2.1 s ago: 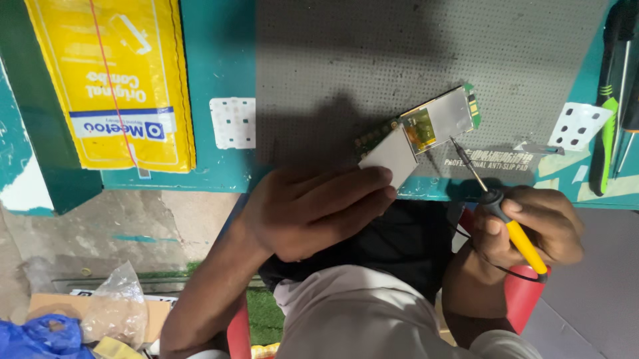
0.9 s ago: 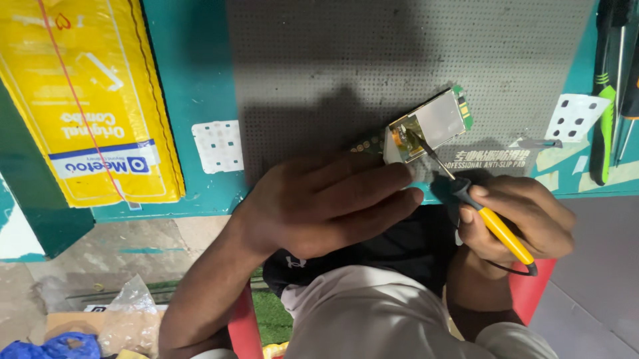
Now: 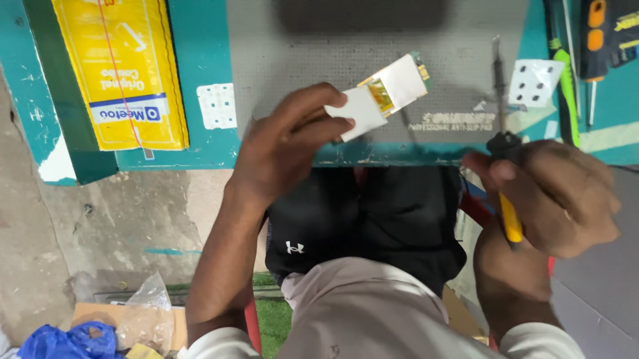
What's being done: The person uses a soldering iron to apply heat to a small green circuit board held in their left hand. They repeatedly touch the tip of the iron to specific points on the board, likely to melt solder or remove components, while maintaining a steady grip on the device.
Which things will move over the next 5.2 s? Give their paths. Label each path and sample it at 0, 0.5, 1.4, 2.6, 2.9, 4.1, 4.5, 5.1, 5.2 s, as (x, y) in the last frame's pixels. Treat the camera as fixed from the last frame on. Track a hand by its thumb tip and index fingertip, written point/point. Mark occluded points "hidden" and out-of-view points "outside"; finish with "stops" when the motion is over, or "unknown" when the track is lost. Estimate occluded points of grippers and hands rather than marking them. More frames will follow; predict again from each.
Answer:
yellow-handled soldering iron: (505, 160) (512, 142) (480, 143) (465, 135) (443, 129) (435, 124) (431, 126) stops
white LCD panel with ribbon cable: (356, 112) (349, 107) (333, 107) (353, 104) (362, 105) (362, 103) (361, 101) stops
green circuit board with silver shield: (377, 95) (374, 107) (365, 97) (371, 93) (376, 93) (387, 81) (388, 79) (392, 79) (392, 76)
left hand: (340, 137)/(343, 119) (339, 133)/(338, 117) (337, 137)/(294, 70) (366, 130)/(364, 89) (370, 135)/(349, 79) (374, 126)/(351, 69) (372, 127)/(350, 67) stops
right hand: (473, 163)/(498, 171) (476, 140)/(515, 137) (461, 143)/(480, 130) (449, 137)/(468, 121) (424, 128)/(440, 113) (417, 124)/(428, 103) (415, 129)/(425, 108) (413, 133)/(429, 111) (415, 134)/(429, 112)

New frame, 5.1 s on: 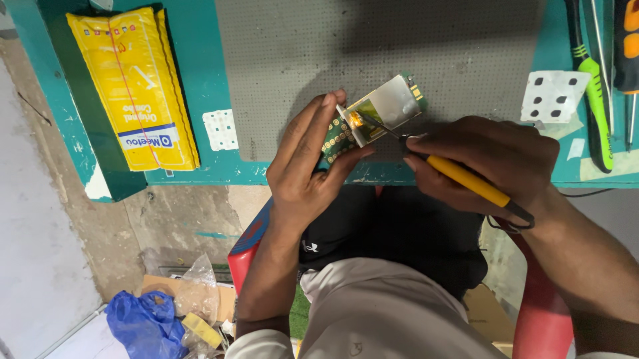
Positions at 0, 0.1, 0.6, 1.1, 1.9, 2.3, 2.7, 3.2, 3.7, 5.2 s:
yellow-handled soldering iron: (425, 156) (424, 155) (424, 158) (423, 160) (421, 160) (460, 152) (476, 154) (467, 187) (449, 172) (436, 178)
white LCD panel with ribbon cable: (350, 126) (351, 125) (350, 126) (348, 125) (345, 123) (327, 153) (360, 202) (370, 226) (363, 208) (361, 212)
green circuit board with silver shield: (367, 119) (367, 116) (374, 118) (372, 120) (370, 118) (356, 110) stops
left hand: (372, 150)/(332, 97) (372, 148)/(332, 96) (371, 147)/(332, 95) (366, 151)/(336, 95) (364, 149)/(329, 93) (340, 163)/(298, 126) (376, 218)/(328, 213) (384, 240)/(335, 232) (374, 226)/(323, 211) (367, 218)/(381, 206)
right hand: (409, 159)/(421, 140) (410, 160)/(420, 141) (409, 164)/(417, 142) (408, 162)/(417, 144) (407, 163)/(413, 144) (426, 159)/(435, 124) (416, 198)/(418, 164) (419, 206)/(417, 194) (424, 190)/(417, 189) (401, 198)/(398, 187)

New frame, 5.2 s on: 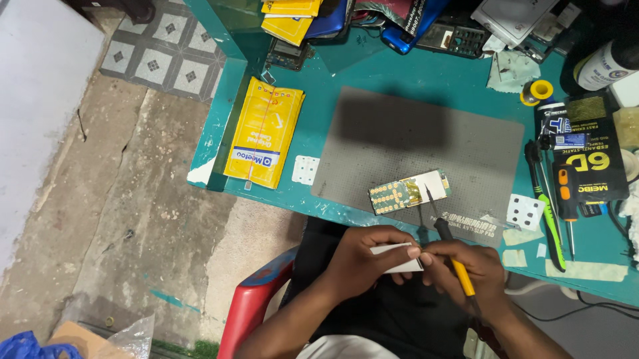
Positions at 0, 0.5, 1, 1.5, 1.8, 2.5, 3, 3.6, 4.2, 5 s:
yellow-handled soldering iron: (450, 249) (448, 251) (450, 248) (450, 243) (450, 243) (463, 231) (497, 238) (467, 241) (462, 247) (459, 241)
white LCD panel with ribbon cable: (397, 258) (393, 261) (394, 258) (394, 253) (394, 252) (406, 232) (392, 213) (391, 213) (400, 217) (408, 212)
green circuit board with silver shield: (408, 192) (408, 192) (408, 192) (408, 192) (408, 192) (408, 192) (414, 205) (411, 211) (415, 212) (417, 210)
left hand: (412, 252)/(417, 253) (410, 251)/(414, 253) (413, 251)/(414, 248) (412, 247)/(413, 243) (414, 249)/(417, 239) (408, 253)/(399, 212) (394, 230)/(383, 196) (398, 229)/(390, 197) (405, 235)/(400, 201) (412, 231)/(407, 198)
right hand: (424, 259)/(422, 252) (419, 265)/(421, 255) (421, 260)/(422, 249) (424, 257)/(422, 245) (424, 257)/(422, 246) (441, 239)/(436, 237) (547, 273)/(486, 220) (455, 242)/(466, 225) (454, 245)/(458, 233) (449, 239)/(452, 225)

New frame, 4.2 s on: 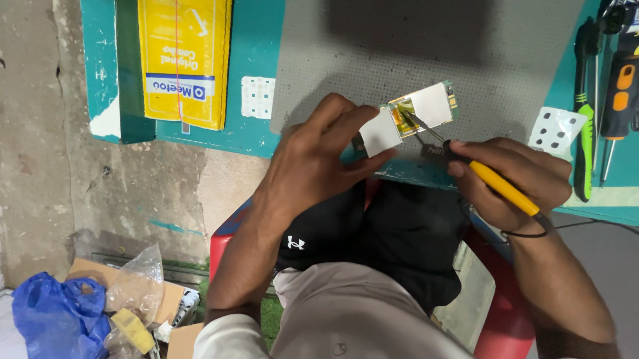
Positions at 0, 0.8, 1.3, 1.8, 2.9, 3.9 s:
yellow-handled soldering iron: (466, 161) (464, 153) (459, 153) (453, 154) (451, 154) (458, 154)
white LCD panel with ribbon cable: (379, 132) (391, 123) (395, 122) (393, 124) (394, 123) (362, 118)
left hand: (388, 155)/(377, 109) (397, 148)/(388, 101) (400, 146)/(389, 100) (400, 147)/(386, 101) (401, 148)/(397, 96) (388, 140)/(336, 104)
right hand: (456, 158)/(463, 141) (449, 151)/(454, 132) (443, 155)/(451, 132) (436, 154)/(445, 133) (436, 161)/(439, 137) (445, 155)/(453, 133)

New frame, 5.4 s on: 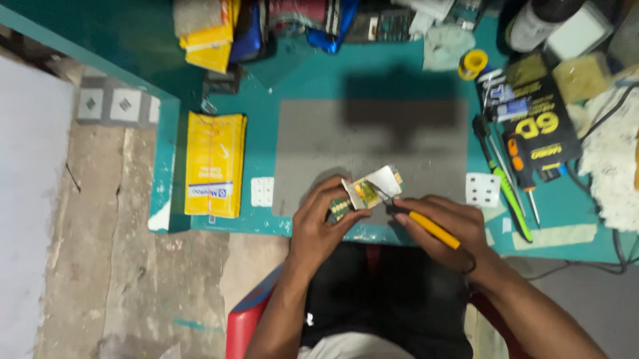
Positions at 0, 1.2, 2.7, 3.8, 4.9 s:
yellow-handled soldering iron: (409, 213) (403, 199) (415, 217) (405, 221) (406, 220)
white LCD panel with ribbon cable: (352, 194) (330, 191) (357, 192) stops
green circuit board with silver shield: (364, 193) (342, 192) (370, 191) stops
left hand: (367, 213)/(347, 192) (348, 211)/(323, 192) (371, 209)/(352, 192) stops
right hand: (401, 218)/(398, 198) (397, 211)/(397, 185) (410, 216)/(414, 205) (401, 223)/(404, 209) (402, 227)/(405, 211)

